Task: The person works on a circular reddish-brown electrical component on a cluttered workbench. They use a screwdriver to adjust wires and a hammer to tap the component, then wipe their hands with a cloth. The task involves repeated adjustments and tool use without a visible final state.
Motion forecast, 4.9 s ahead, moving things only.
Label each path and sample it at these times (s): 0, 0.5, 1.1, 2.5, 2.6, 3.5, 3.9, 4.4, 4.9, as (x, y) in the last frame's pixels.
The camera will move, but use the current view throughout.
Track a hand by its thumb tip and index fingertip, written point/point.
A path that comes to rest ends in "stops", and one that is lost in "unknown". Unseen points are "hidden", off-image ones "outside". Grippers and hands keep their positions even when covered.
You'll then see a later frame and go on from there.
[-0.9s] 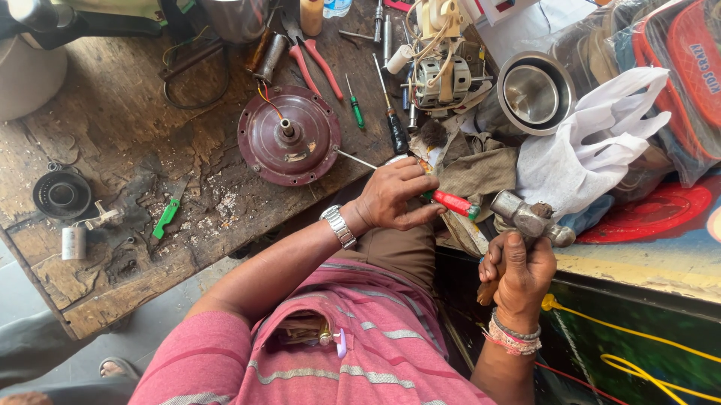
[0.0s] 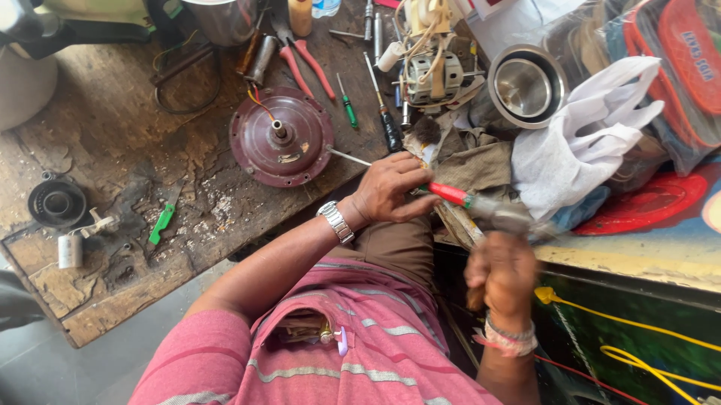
long red-handled screwdriver: (415, 181) (313, 201) (336, 175) (380, 226) (379, 226) (381, 230) (386, 203) (392, 184) (395, 180)
ball-peen hammer with wooden handle: (504, 239) (502, 241) (481, 240) (506, 255) (502, 253) (484, 250) (488, 251) (494, 248) (493, 246)
left hand: (434, 201)/(429, 180) (366, 220)/(346, 210) (379, 186)/(360, 174) (408, 243)/(397, 230) (403, 244)/(396, 231) (407, 252)/(394, 243) (416, 218)/(400, 214) (418, 210)/(410, 189) (422, 213)/(405, 185)
right hand: (497, 239)/(486, 257) (503, 235)/(487, 238) (481, 236)/(472, 243) (504, 251)/(488, 264) (499, 249)/(487, 259) (477, 245)/(470, 255) (482, 246)/(474, 255) (488, 242)/(479, 252) (487, 241)/(478, 253)

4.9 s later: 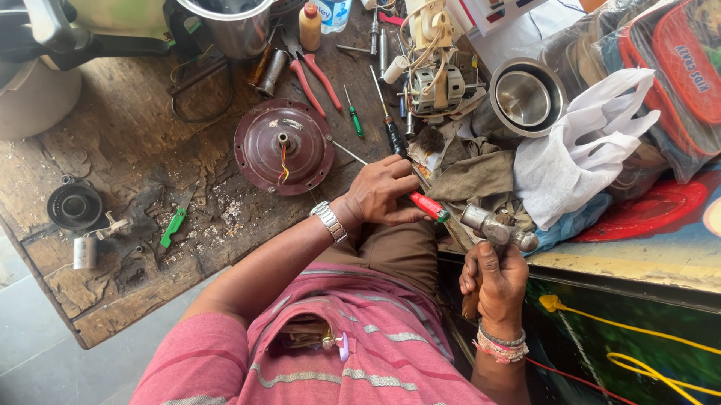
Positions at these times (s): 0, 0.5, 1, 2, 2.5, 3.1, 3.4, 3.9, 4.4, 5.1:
round reddish-brown fan motor: (284, 146) (284, 146) (284, 146) (284, 146) (284, 146) (249, 157) (267, 163) (346, 274) (276, 162) (267, 169)
long red-handled screwdriver: (397, 186) (395, 182) (397, 179) (395, 132) (359, 103) stops
ball-peen hammer with wooden handle: (492, 247) (493, 247) (499, 248) (474, 245) (379, 200) (365, 147) (365, 147) (365, 147) (365, 147) (359, 150)
left hand: (423, 218)/(407, 191) (425, 212)/(404, 188) (427, 208)/(411, 183) (406, 157)/(403, 160) (371, 134)/(392, 117) (279, 125)/(285, 122) (291, 112)/(297, 139) (394, 251)/(360, 245) (313, 107)/(312, 130) (279, 111)/(290, 143)
right hand: (487, 245)/(479, 257) (487, 245)/(479, 256) (495, 247)/(487, 246) (468, 240)/(467, 241) (369, 212)/(377, 189) (348, 178)/(348, 163) (325, 185)/(316, 190) (303, 226)/(305, 218) (358, 266)/(358, 266) (366, 163)/(367, 143)

